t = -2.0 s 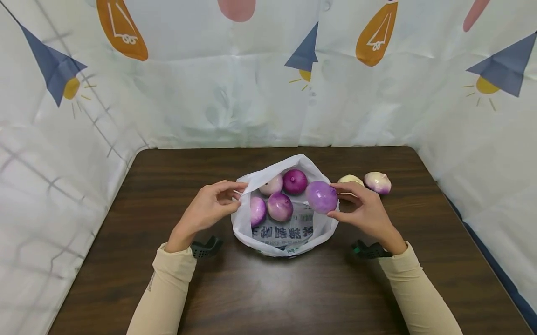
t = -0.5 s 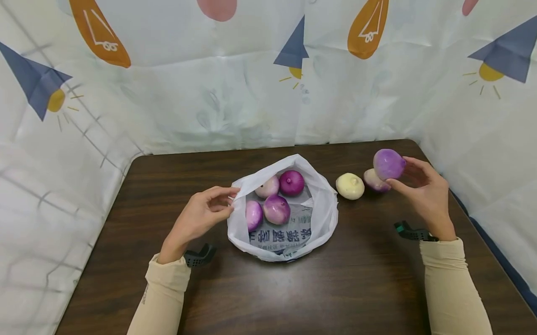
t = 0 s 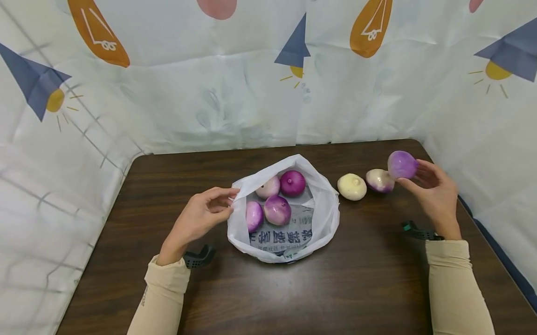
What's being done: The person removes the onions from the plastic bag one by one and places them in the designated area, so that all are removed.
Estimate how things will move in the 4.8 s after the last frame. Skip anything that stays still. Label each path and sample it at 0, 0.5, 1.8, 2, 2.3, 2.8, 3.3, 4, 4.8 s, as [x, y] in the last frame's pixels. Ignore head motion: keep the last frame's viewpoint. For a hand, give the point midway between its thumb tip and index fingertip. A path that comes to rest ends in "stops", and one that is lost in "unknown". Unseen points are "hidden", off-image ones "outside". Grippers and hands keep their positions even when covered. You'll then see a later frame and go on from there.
violet onion: [402, 166] [408, 170] [408, 179] stops
right hand: [405, 172] [410, 176] [409, 182] [409, 182] [411, 182] [409, 176] [388, 171] [352, 168] [302, 180]

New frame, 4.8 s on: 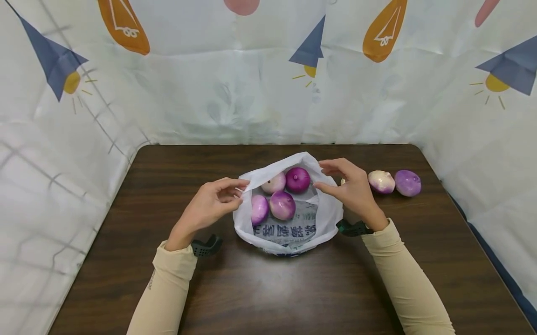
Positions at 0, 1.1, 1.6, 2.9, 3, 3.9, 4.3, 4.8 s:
purple and white onion: [282, 206] [282, 206] [281, 205] [282, 208] [282, 208] [291, 203] [300, 201] [310, 198]
right hand: [311, 176] [273, 198] [273, 202] [273, 210] [273, 209] [281, 205] [290, 203] [303, 199]

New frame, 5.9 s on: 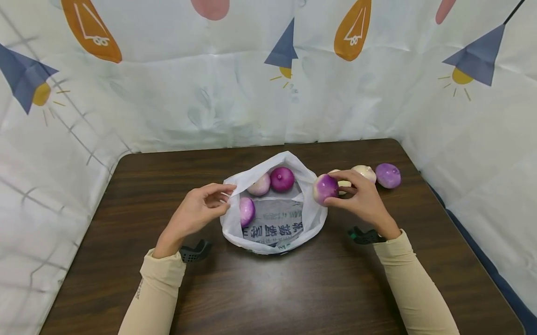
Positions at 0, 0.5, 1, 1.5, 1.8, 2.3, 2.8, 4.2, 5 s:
purple and white onion: [326, 190] [335, 193] [343, 198] [342, 202] [341, 202] stops
right hand: [321, 190] [331, 194] [340, 199] [338, 203] [337, 203] [339, 200] [337, 194] [271, 179] [269, 176]

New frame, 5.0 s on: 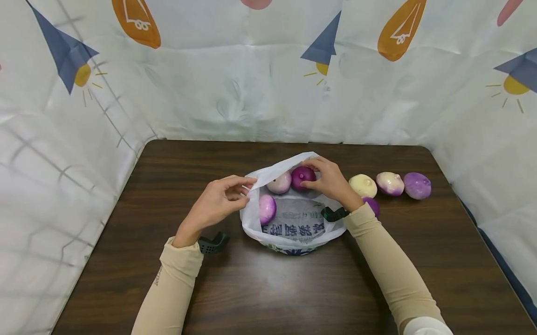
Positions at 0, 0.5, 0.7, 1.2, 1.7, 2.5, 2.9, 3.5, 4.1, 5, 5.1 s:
dark magenta onion: [303, 179] [302, 180] [301, 182] [302, 184] [302, 185] [316, 188] [331, 186] [356, 184] [377, 188] [399, 198] [399, 199]
right hand: [293, 175] [293, 177] [293, 179] [293, 181] [295, 184] [311, 186] [327, 185] [354, 182] [376, 185] [400, 195] [400, 196]

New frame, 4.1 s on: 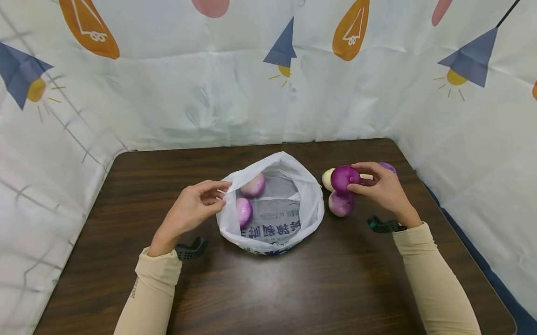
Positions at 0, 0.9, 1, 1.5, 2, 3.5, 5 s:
dark magenta onion: [345, 180] [367, 187] [367, 189] [366, 193] [365, 195] stops
right hand: [344, 177] [368, 185] [368, 186] [367, 191] [366, 194] [346, 178] [265, 190]

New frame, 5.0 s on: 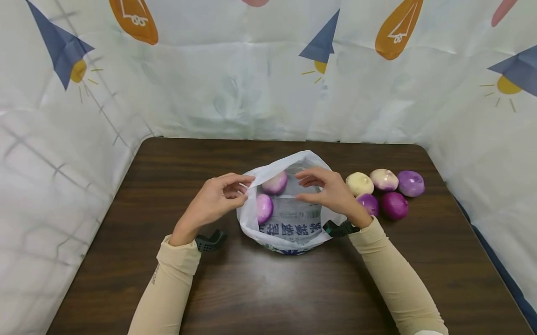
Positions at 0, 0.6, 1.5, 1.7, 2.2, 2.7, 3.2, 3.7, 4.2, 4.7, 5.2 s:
light pink-lilac onion: [263, 207] [263, 207] [263, 207] [263, 207] [261, 212] [265, 210] [274, 210] [291, 205] [316, 198] [343, 192] [367, 185]
right hand: [290, 189] [267, 199] [254, 206] [253, 208] [250, 210] [260, 210] [273, 210] [289, 205] [317, 200] [346, 194] [371, 188]

